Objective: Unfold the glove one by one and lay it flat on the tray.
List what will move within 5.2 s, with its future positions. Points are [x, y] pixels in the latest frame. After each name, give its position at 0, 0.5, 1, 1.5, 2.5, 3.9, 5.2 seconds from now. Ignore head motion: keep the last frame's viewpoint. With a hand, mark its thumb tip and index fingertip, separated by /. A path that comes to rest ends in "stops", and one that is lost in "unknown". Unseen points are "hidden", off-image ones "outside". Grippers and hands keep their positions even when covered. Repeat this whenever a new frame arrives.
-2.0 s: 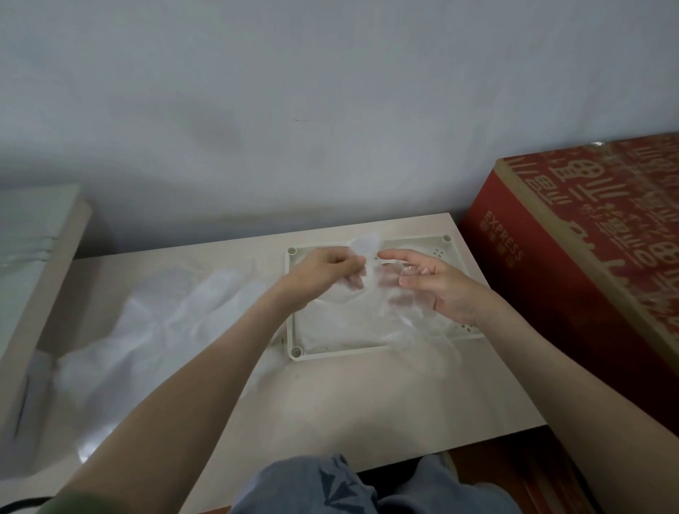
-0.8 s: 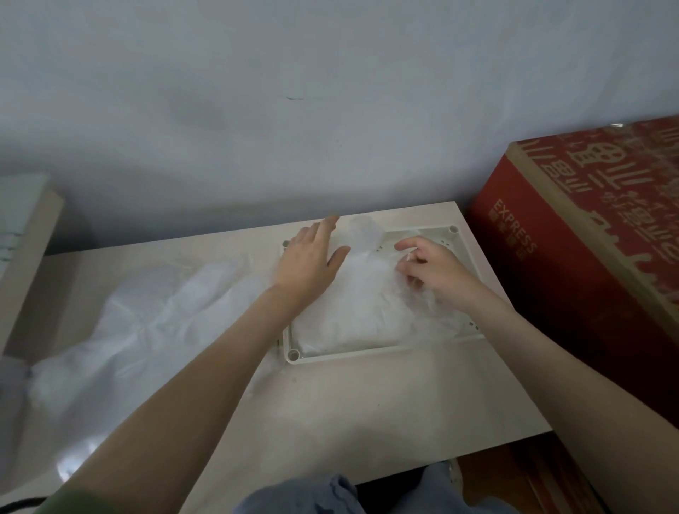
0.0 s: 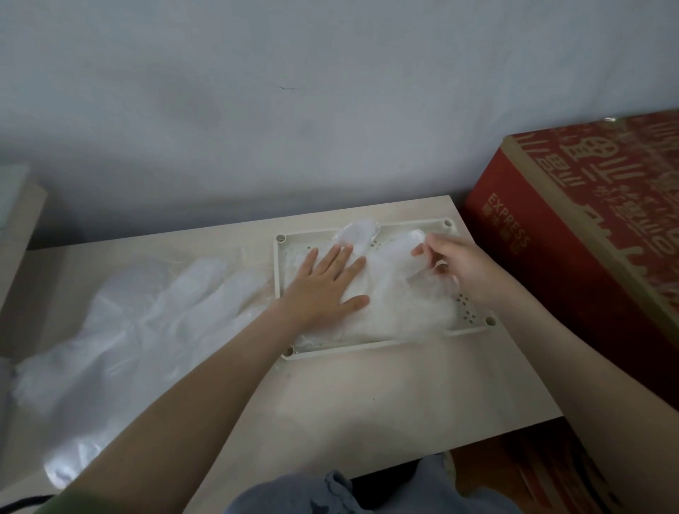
clear plastic glove: [373, 288] [372, 290] [354, 303] [354, 303] [354, 303] hidden hidden
clear plastic glove: hidden hidden hidden [166, 344] [195, 351] [379, 272] [365, 283]
left hand: [365, 293]/[362, 253] [370, 298]/[364, 249] [341, 273]/[331, 234] [208, 378]/[186, 342] [209, 279]/[229, 272] [335, 231]/[346, 245] [337, 239]/[336, 255]
right hand: [426, 237]/[431, 262] [372, 283]/[370, 254] [372, 302]/[370, 259] [306, 302]/[290, 267] [236, 249]/[230, 290] [413, 237]/[409, 228] [389, 243]/[382, 254]

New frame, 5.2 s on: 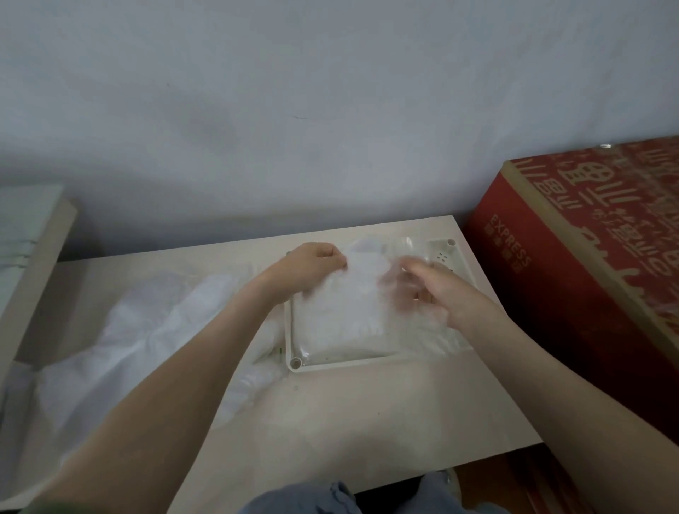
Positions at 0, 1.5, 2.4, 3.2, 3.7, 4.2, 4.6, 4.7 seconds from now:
clear plastic glove: [371, 299] [382, 302] [381, 304] [375, 308] [360, 312] stops
left hand: [345, 257]/[344, 272] [362, 307]/[359, 272] [343, 319]/[362, 277] [371, 325]/[370, 277] [301, 285]/[304, 262] [198, 370]/[180, 352] [178, 317]/[176, 325] [203, 297]/[198, 302]
right hand: [394, 261]/[388, 272] [405, 299]/[426, 279] [451, 293]/[442, 285] [374, 324]/[386, 277] [382, 297]/[380, 265] [337, 303]/[325, 285] [302, 303]/[299, 304] [282, 293]/[280, 306]

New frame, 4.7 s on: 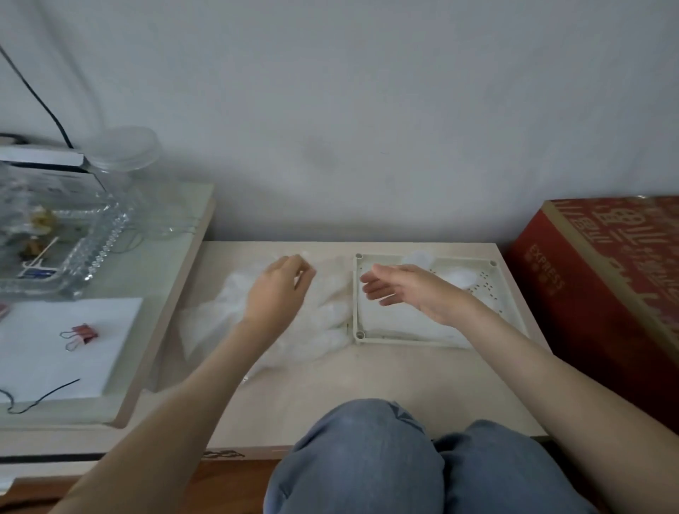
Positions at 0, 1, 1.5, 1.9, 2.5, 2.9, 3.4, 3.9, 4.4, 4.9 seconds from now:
clear plastic glove: [292, 313] [429, 283] [438, 302] [424, 302] [425, 303] [424, 301] [431, 304] [435, 305] stops
left hand: [309, 268]/[303, 273] [395, 268]/[399, 276] [404, 271]/[407, 279] [396, 270]/[394, 281] [418, 301]/[414, 274] [421, 307]/[413, 270] [420, 305]/[416, 275] [424, 311]/[419, 277] [425, 312]/[419, 277] [428, 316]/[425, 279]
right hand: [370, 269]/[362, 283] [476, 245]/[457, 244] [462, 284]/[471, 278] [446, 299]/[455, 272] [441, 293]/[445, 267] [446, 290]/[454, 258] [470, 276]/[465, 283] [479, 278]/[477, 282] [471, 293]/[463, 289] [481, 288]/[477, 288]

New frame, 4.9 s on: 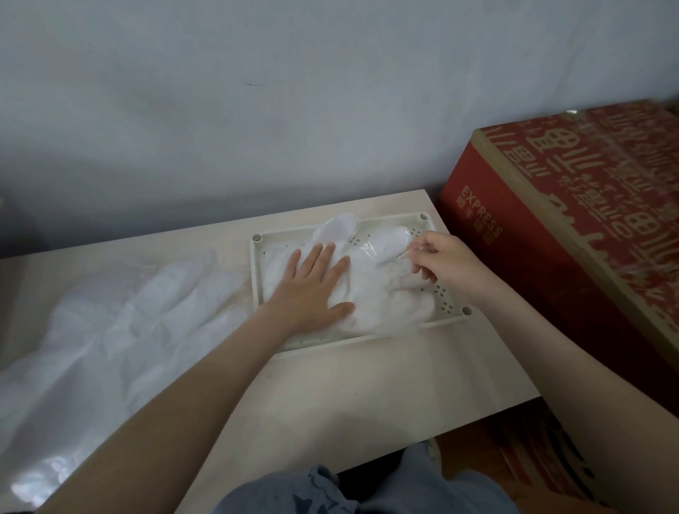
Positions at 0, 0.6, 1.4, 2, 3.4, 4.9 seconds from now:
clear plastic glove: [363, 284] [357, 289] [363, 287] [364, 285] [317, 345] hidden
clear plastic glove: hidden hidden hidden hidden [221, 316] [340, 285]
left hand: [353, 300]/[346, 252] [352, 305]/[346, 256] [354, 311]/[346, 258] [357, 310]/[348, 255] [254, 272]/[250, 283] [282, 255]/[285, 241]
right hand: [411, 254]/[407, 256] [356, 279]/[357, 270] [396, 280]/[408, 291] [437, 300]/[423, 292] [305, 222]/[261, 280] [386, 241]/[382, 229]

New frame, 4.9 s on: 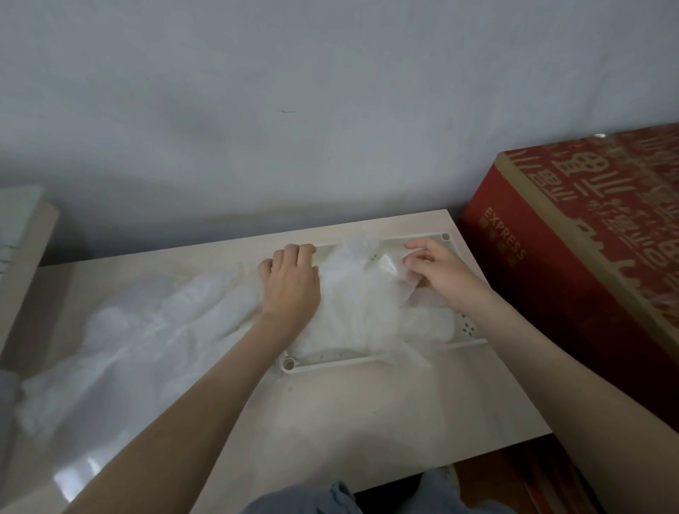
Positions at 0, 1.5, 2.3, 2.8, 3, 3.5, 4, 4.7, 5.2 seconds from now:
clear plastic glove: [361, 302] [378, 304] [384, 303] [379, 301] [377, 301] stops
left hand: [306, 271]/[309, 257] [368, 318]/[359, 273] [366, 318]/[359, 273] [367, 323]/[361, 272] [367, 324]/[361, 272] [367, 323]/[360, 271] [368, 324]/[361, 269] [368, 324]/[361, 272] [368, 327]/[359, 274]
right hand: [408, 260]/[403, 249] [404, 342]/[387, 334] [438, 334]/[438, 336] [397, 281]/[398, 249] [400, 266]/[400, 268] [406, 258]/[405, 251] [389, 262]/[386, 253] [407, 255]/[410, 242] [379, 309]/[392, 271]

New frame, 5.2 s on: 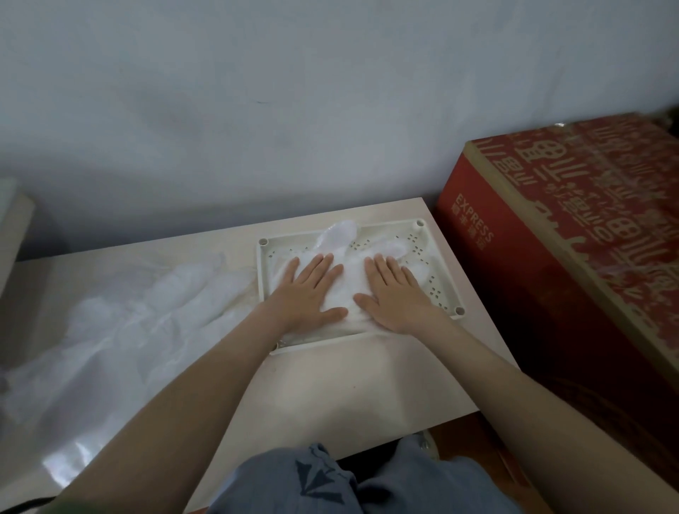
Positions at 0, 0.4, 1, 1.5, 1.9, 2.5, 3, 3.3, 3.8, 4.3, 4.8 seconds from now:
clear plastic glove: [352, 284] [333, 285] [333, 285] [333, 285] hidden hidden hidden hidden hidden hidden hidden
clear plastic glove: hidden hidden [142, 343] [150, 347] [297, 271] [340, 279] [344, 281] [347, 281] [359, 283] [354, 284] [352, 286]
left hand: [347, 308]/[338, 260] [313, 285]/[311, 252] [160, 365]/[149, 349] [144, 309]/[148, 320] [313, 279]/[323, 266] [304, 255]/[302, 265] [298, 246]/[296, 254] [304, 261]/[294, 240] [344, 296]/[333, 257] [347, 294]/[332, 256] [340, 297]/[331, 255]
right hand: [358, 292]/[370, 256] [351, 278]/[357, 235] [279, 315]/[270, 276] [240, 283]/[247, 299] [298, 227]/[279, 239] [359, 247]/[352, 243] [370, 258]/[372, 251] [380, 262]/[380, 259] [407, 253]/[404, 246] [364, 287]/[382, 292] [357, 282]/[361, 281]

